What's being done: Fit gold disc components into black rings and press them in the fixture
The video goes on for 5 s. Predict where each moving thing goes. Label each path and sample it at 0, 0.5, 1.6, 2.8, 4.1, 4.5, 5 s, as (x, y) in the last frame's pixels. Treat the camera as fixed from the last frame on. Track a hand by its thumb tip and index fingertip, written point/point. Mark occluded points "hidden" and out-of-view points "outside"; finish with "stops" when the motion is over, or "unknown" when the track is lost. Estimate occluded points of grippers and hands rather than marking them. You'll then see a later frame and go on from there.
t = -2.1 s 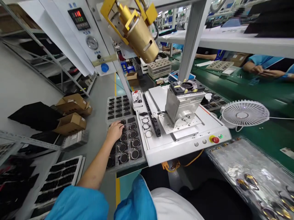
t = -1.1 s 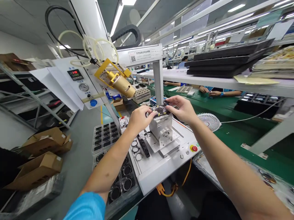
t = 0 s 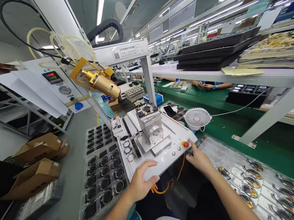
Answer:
black ring with metal rim: (189, 153) (170, 188) (176, 197) (178, 200) (166, 189) (163, 191) (161, 188)
black and gold disc component: hidden (223, 168) (190, 174) (169, 165) (166, 182) (168, 182) (168, 180)
left hand: (158, 178)/(157, 166) (170, 192)/(170, 178) (177, 201)/(177, 177) (180, 211)/(173, 174) (167, 198)/(162, 176) (166, 198)/(161, 176) (165, 198)/(157, 176)
right hand: (189, 155)/(190, 141) (169, 204)/(171, 176) (191, 174)/(186, 172) (170, 165)/(168, 164) (163, 185)/(173, 181) (165, 185)/(171, 179) (163, 183)/(170, 177)

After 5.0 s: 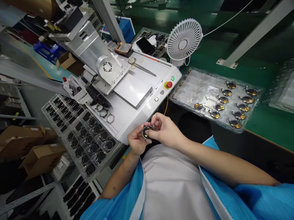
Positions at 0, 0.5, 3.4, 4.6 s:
black ring with metal rim: hidden hidden (87, 32) (177, 107)
black ring with metal rim: hidden hidden (71, 139) (102, 43)
left hand: (150, 141)/(140, 128) (148, 136)/(139, 126) (71, 142)/(74, 144) (103, 38)/(99, 39)
right hand: (145, 133)/(152, 125) (136, 132)/(149, 128) (162, 61)/(162, 57) (178, 110)/(178, 107)

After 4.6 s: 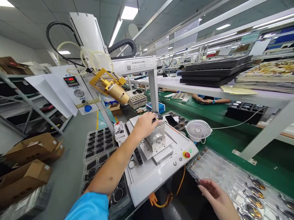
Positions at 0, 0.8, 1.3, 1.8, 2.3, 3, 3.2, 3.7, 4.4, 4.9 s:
black ring with metal rim: (197, 180) (190, 164) (177, 199) (169, 198) (171, 199) (170, 201) (169, 202) (162, 193) (178, 213) (177, 219)
black and gold disc component: (219, 194) (219, 194) (219, 194) (220, 186) (222, 189) (179, 179) (178, 183) (166, 173) (171, 175) (177, 181)
left hand: (160, 121)/(156, 119) (167, 209)/(166, 193) (176, 209)/(177, 189) (172, 204)/(169, 190) (175, 206)/(172, 193) (170, 209)/(175, 186) (167, 209)/(172, 184) (161, 198)/(166, 177) outside/(176, 185) outside/(178, 192)
right hand: (198, 184)/(198, 182) (190, 165)/(190, 151) (176, 213)/(174, 185) (215, 188)/(214, 184) (222, 192)/(219, 191) (180, 190)/(175, 179) (179, 184)/(174, 183) (169, 151)/(175, 155) (172, 181)/(171, 176) (174, 183)/(175, 184)

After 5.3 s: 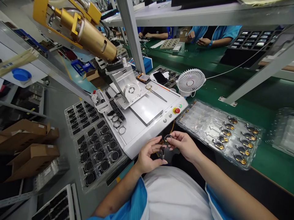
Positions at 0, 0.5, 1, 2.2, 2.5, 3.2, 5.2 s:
black ring with metal rim: (162, 153) (157, 150) (157, 150) (150, 142) (152, 146) (153, 144) hidden
black and gold disc component: (168, 140) (158, 150) (160, 149) (150, 143) (151, 148) (151, 145) hidden
left hand: (166, 164)/(160, 140) (160, 162)/(155, 142) (160, 162)/(153, 143) (151, 148)/(146, 137) (156, 154)/(149, 137) (159, 151)/(149, 135) (104, 133)/(104, 139)
right hand: (165, 139)/(168, 140) (155, 152)/(165, 147) (156, 152)/(163, 146) (150, 131)/(157, 131) (159, 106)/(165, 111) (153, 143)/(159, 147) (192, 103)/(193, 101)

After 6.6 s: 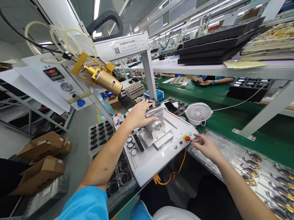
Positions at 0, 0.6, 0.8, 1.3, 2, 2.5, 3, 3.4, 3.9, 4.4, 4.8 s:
black ring with metal rim: (195, 141) (193, 146) (183, 161) (174, 179) (174, 182) (173, 184) (167, 176) (163, 176) (175, 188) (174, 190) (172, 186)
black and gold disc component: (255, 157) (255, 157) (255, 157) (255, 157) (234, 152) (178, 166) (170, 160) (165, 159) (169, 158) (175, 164) (177, 167)
left hand: (158, 119)/(152, 104) (164, 174)/(165, 161) (169, 177)/(169, 167) (178, 185)/(175, 172) (179, 190)/(175, 176) (173, 193)/(173, 165) (166, 179)/(169, 164) (162, 180)/(163, 162) (180, 198)/(171, 165) (180, 205)/(175, 176) (177, 199)/(176, 175)
right hand: (190, 141)/(191, 135) (191, 149)/(190, 136) (182, 166)/(181, 151) (201, 166)/(201, 160) (228, 153)/(225, 143) (179, 166)/(174, 161) (173, 159)/(174, 161) (171, 132)/(173, 131) (167, 165)/(167, 160) (172, 165)/(173, 167) (174, 164)/(178, 169)

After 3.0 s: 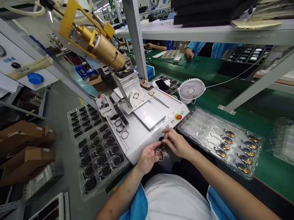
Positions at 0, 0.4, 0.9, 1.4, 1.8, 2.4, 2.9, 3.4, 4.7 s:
black ring with metal rim: (159, 155) (155, 155) (166, 162) (165, 165) (164, 161) (159, 156) (159, 156) (159, 155) (157, 149)
black and gold disc component: (162, 140) (157, 140) (161, 138) (167, 144) (169, 146) (160, 156) (160, 156) (160, 155) (156, 149)
left hand: (159, 158)/(161, 143) (155, 160)/(155, 142) (171, 169)/(163, 144) (171, 175)/(167, 153) (168, 171)/(167, 152) (162, 168)/(156, 148) (162, 167)/(155, 149) (162, 165)/(155, 149) (162, 155)/(153, 139)
right hand: (165, 138)/(166, 141) (162, 112)/(165, 111) (159, 144)/(158, 139) (164, 145)/(165, 145) (167, 144)/(170, 147) (158, 156)/(166, 151) (159, 157)/(163, 149) (155, 155)/(163, 155) (157, 146)/(163, 150)

